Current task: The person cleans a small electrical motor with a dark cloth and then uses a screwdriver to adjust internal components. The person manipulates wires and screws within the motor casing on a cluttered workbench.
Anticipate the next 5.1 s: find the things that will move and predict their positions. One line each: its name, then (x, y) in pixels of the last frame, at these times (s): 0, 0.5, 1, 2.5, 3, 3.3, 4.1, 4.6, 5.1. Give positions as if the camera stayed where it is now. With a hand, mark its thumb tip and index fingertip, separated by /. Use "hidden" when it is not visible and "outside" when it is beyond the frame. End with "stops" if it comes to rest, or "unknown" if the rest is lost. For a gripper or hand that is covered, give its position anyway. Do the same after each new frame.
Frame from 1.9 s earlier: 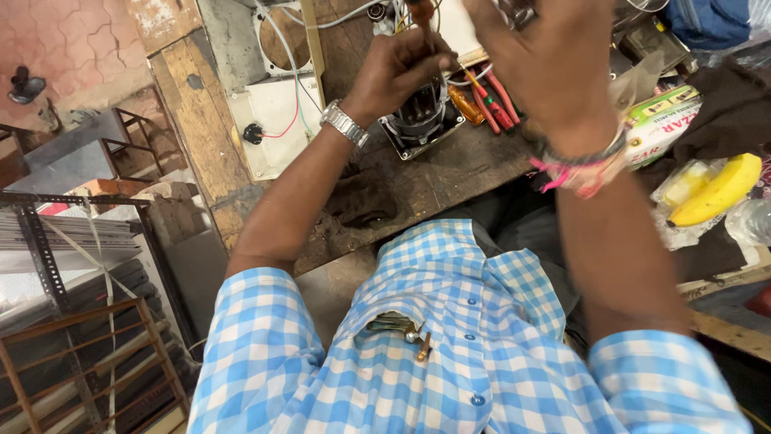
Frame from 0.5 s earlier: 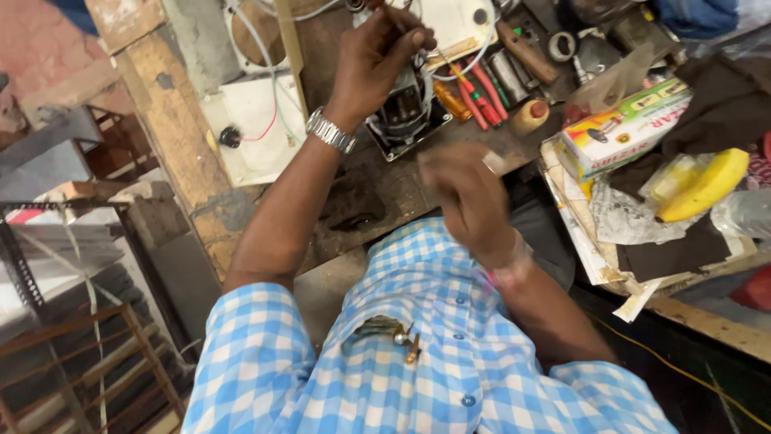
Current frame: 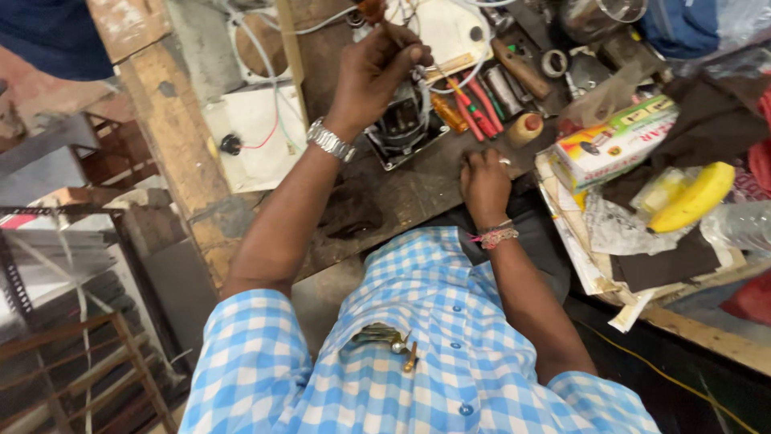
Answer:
screwdriver with black and orange handle: (381, 22) (379, 25) (388, 31) (424, 36) (427, 23) (425, 24) (444, 28) (435, 13) hidden
left hand: (416, 50)/(416, 45) (411, 56)/(411, 49) (425, 54)/(422, 46) (431, 104)/(426, 93) (436, 110)/(428, 97) (435, 111)/(429, 97) (437, 114)/(442, 101) (444, 107)/(426, 97) (444, 110)/(432, 98)
right hand: (464, 165)/(468, 155) (375, 175)/(436, 120) (442, 151)/(458, 71) (427, 61)/(424, 4) (415, 47)/(419, 5) (410, 41)/(417, 10) (402, 15)/(411, 27) (405, 13)/(411, 30) (416, 8)/(421, 42)

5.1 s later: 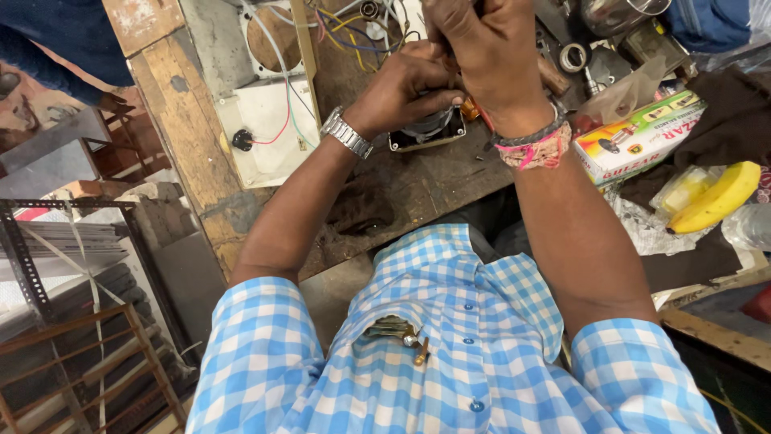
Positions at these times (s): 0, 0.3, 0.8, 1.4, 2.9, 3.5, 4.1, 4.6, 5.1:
screwdriver with black and orange handle: hidden hidden hidden (483, 11) (453, 41) (446, 52) hidden hidden (447, 23)
right hand: outside/(442, 34) (444, 2)/(444, 33) outside/(454, 36) outside/(454, 10) (566, 66)/outside (430, 36)/(452, 1) (421, 20)/(460, 2) (421, 16)/outside outside

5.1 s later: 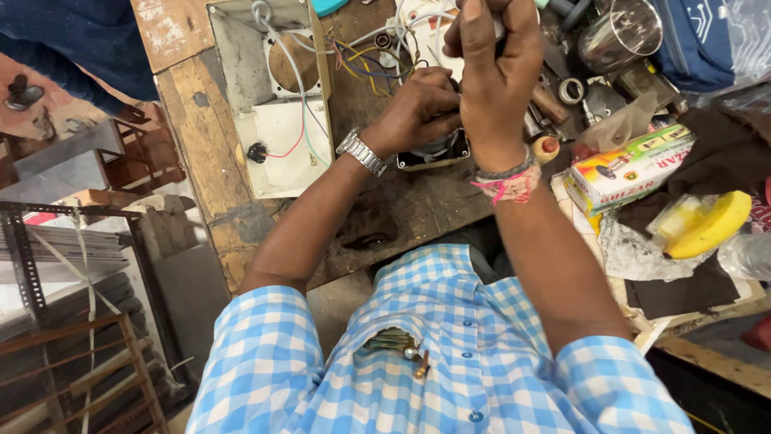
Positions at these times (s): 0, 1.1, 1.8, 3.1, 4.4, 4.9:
screwdriver with black and orange handle: (464, 48) (461, 76) (464, 48) (456, 67) (458, 62) (464, 42)
right hand: (463, 8)/(459, 20) (439, 49)/(437, 55) (442, 64)/(460, 30) (451, 81)/(453, 48) (459, 60)/(454, 20) (443, 59)/(495, 20)

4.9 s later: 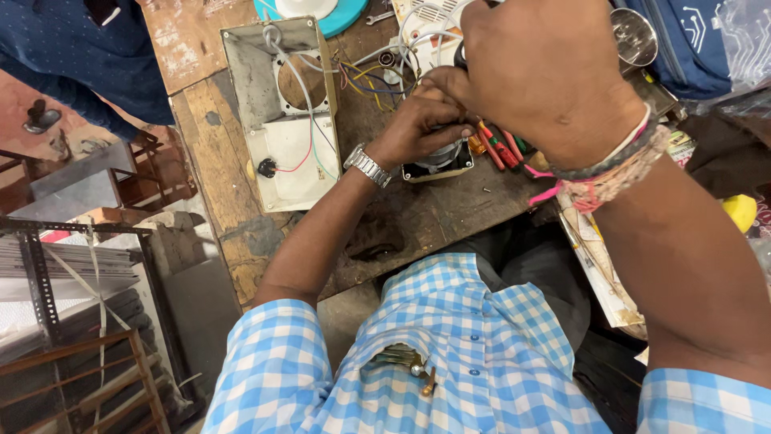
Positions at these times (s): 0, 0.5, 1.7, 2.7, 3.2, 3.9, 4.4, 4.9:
screwdriver with black and orange handle: (463, 60) (463, 93) (449, 64) (456, 71) (443, 63) (427, 53) (429, 62) (421, 54)
left hand: (468, 138)/(465, 127) (469, 138)/(476, 120) (460, 143)/(462, 131) (465, 140)/(463, 131) (466, 140)/(460, 130) (447, 96)/(447, 116) (448, 101)/(452, 115) (445, 94)/(452, 109)
right hand: (442, 77)/(491, 40) (438, 68)/(503, 55) (440, 94)/(457, 58) (446, 97)/(460, 45) (438, 101)/(441, 62) (461, 153)/(469, 149) (453, 145)/(468, 150) (451, 145)/(468, 147)

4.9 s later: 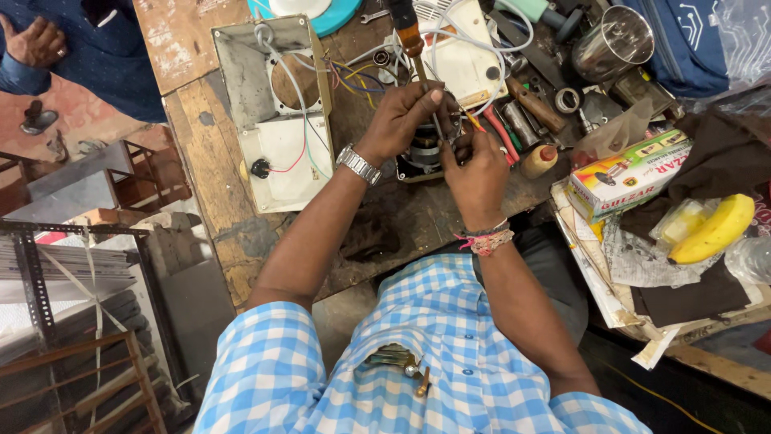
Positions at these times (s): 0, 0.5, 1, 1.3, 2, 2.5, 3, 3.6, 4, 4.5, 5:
screwdriver with black and orange handle: (416, 53) (403, 53) (405, 54) (411, 105) (411, 231) stops
left hand: (440, 94)/(448, 109) (434, 88)/(449, 101) (434, 87)/(448, 102) (437, 157)/(427, 157) (400, 211)/(399, 203) (441, 174)/(436, 146) (421, 242)/(422, 225) stops
right hand: (447, 145)/(464, 147) (446, 142)/(461, 146) (448, 150)/(463, 147) (471, 187)/(480, 176) (427, 237)/(428, 223) (448, 174)/(457, 166) (445, 150)/(460, 156) (449, 149)/(462, 151) stops

